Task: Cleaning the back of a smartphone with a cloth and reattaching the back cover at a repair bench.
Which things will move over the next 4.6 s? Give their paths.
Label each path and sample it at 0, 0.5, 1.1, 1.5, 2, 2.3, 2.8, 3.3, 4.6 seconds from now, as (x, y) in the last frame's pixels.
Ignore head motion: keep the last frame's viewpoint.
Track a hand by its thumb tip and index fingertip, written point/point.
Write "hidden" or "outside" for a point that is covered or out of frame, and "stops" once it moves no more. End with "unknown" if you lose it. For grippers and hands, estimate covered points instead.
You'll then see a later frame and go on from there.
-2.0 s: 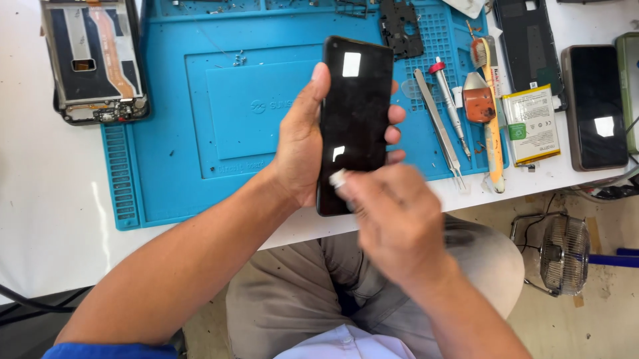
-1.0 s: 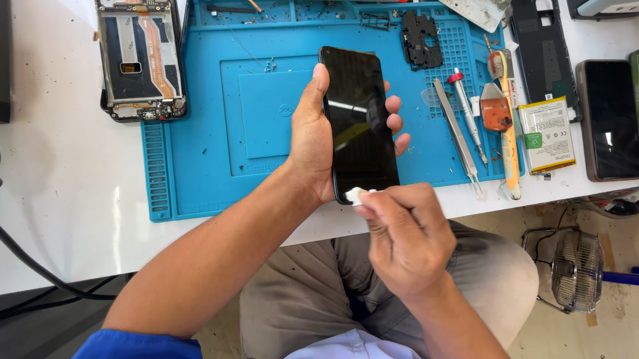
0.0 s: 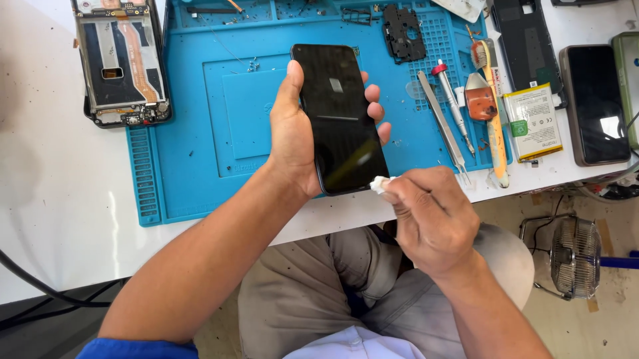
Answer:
dark blue Oppo smartphone: (339, 119) (343, 122) (370, 136) (366, 134) (380, 165) (383, 153) (382, 150) (386, 171) (381, 154)
small white cleaning cloth: (381, 185) (396, 189) (376, 190) (368, 178) (419, 100) (362, 191) (354, 162) (401, 89) (360, 200)
left hand: (295, 61)/(363, 77) (300, 60)/(368, 77) (336, 80)/(414, 103) (329, 81)/(407, 93) (374, 104)/(427, 135) (362, 99)/(426, 126) (352, 94)/(408, 150) (379, 111)/(427, 138) (369, 102)/(425, 124)
right hand: (389, 185)/(388, 183) (409, 194)/(407, 186) (385, 191)/(384, 188) (385, 181)/(379, 178) (429, 99)/(427, 99) (369, 196)/(372, 188) (363, 169)/(357, 159) (416, 88)/(411, 90) (374, 204)/(363, 198)

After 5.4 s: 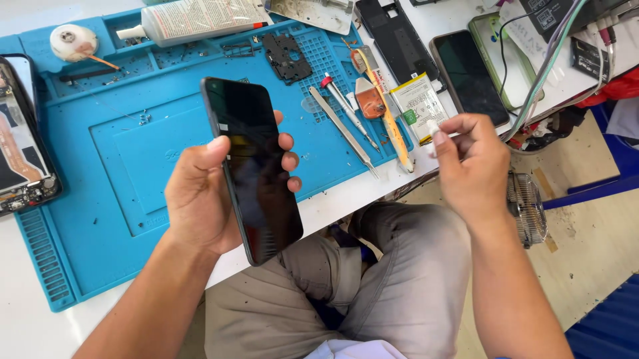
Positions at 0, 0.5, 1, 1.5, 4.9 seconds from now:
dark blue Oppo smartphone: (252, 170) (244, 158) (233, 144) (274, 165) (178, 192)
small white cleaning cloth: (433, 131) (545, 226) hidden hidden hidden
left hand: (221, 145)/(279, 119) (214, 122)/(277, 118) (215, 119)/(264, 98) (265, 141)/(295, 116) (263, 213)/(237, 191)
right hand: (437, 135)/(442, 131) (554, 233)/(572, 219) outside (524, 194)/(528, 187) unknown

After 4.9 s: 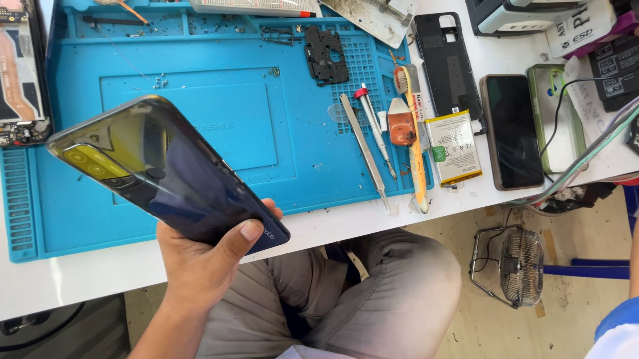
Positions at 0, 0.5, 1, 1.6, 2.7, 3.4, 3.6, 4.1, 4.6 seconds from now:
dark blue Oppo smartphone: (170, 177) (173, 175) (177, 167) (200, 164) (244, 163) (248, 164) stops
left hand: (255, 222)/(234, 189) (251, 217)/(241, 190) (243, 217)/(246, 190) (259, 217)/(254, 209) (275, 214)/(264, 202) (275, 215)/(264, 207) (276, 215)/(265, 209) (279, 208)/(264, 207) (271, 207)/(261, 204)

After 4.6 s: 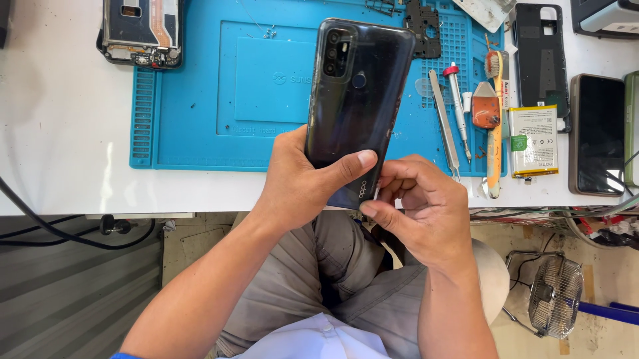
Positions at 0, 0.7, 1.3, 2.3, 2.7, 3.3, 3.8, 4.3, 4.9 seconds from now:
dark blue Oppo smartphone: (357, 112) (387, 140) (383, 144) (384, 152) (367, 172) (375, 180) (369, 158) (293, 129) (297, 125)
left hand: (370, 156)/(356, 155) (390, 178)/(375, 178) (392, 183)/(366, 186) (377, 176)/(379, 149) (388, 125)/(360, 112) (389, 129)/(365, 122) (404, 177)/(394, 163) (336, 149)/(317, 131) (340, 144)/(319, 124)
right hand: (365, 205)/(379, 176) (389, 211)/(397, 210) (393, 216)/(401, 213) (400, 222)/(394, 199) (389, 234)/(390, 223) (398, 245)/(400, 232) (423, 239)/(407, 206) outside unknown

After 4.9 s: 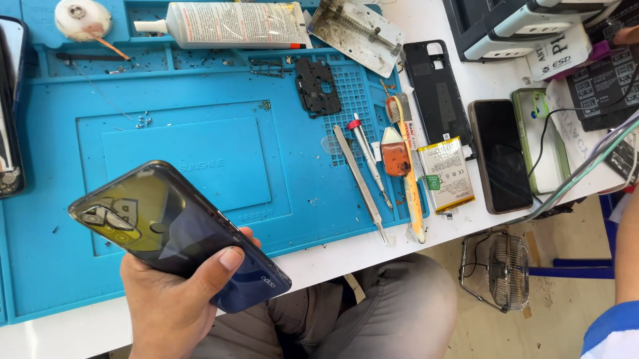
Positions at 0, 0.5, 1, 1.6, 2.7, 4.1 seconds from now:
dark blue Oppo smartphone: (180, 237) (178, 232) (173, 232) (194, 236) (218, 241) (207, 237)
left hand: (236, 248)/(212, 222) (232, 245)/(208, 220) (225, 244)/(202, 221) (231, 240)/(191, 220) (267, 263)/(239, 239) (256, 259)/(240, 245)

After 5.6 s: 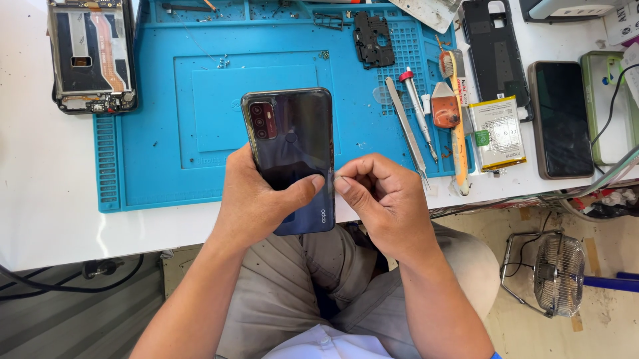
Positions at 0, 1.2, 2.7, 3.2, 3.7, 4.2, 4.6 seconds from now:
dark blue Oppo smartphone: (292, 162) (290, 161) (271, 183) (282, 205) (322, 208) (293, 192) (292, 208)
left hand: (320, 176)/(303, 161) (318, 177)/(306, 161) (304, 211)/(290, 197) (316, 238)/(306, 235) (318, 225)/(317, 216) (272, 187)/(272, 154) (256, 160)/(250, 152)
right hand: (337, 176)/(336, 179) (329, 181)/(334, 167) (331, 213)/(327, 207) (359, 256)/(356, 232) (380, 265)/(366, 228) (357, 246)/(350, 236) (352, 256)/(346, 243)

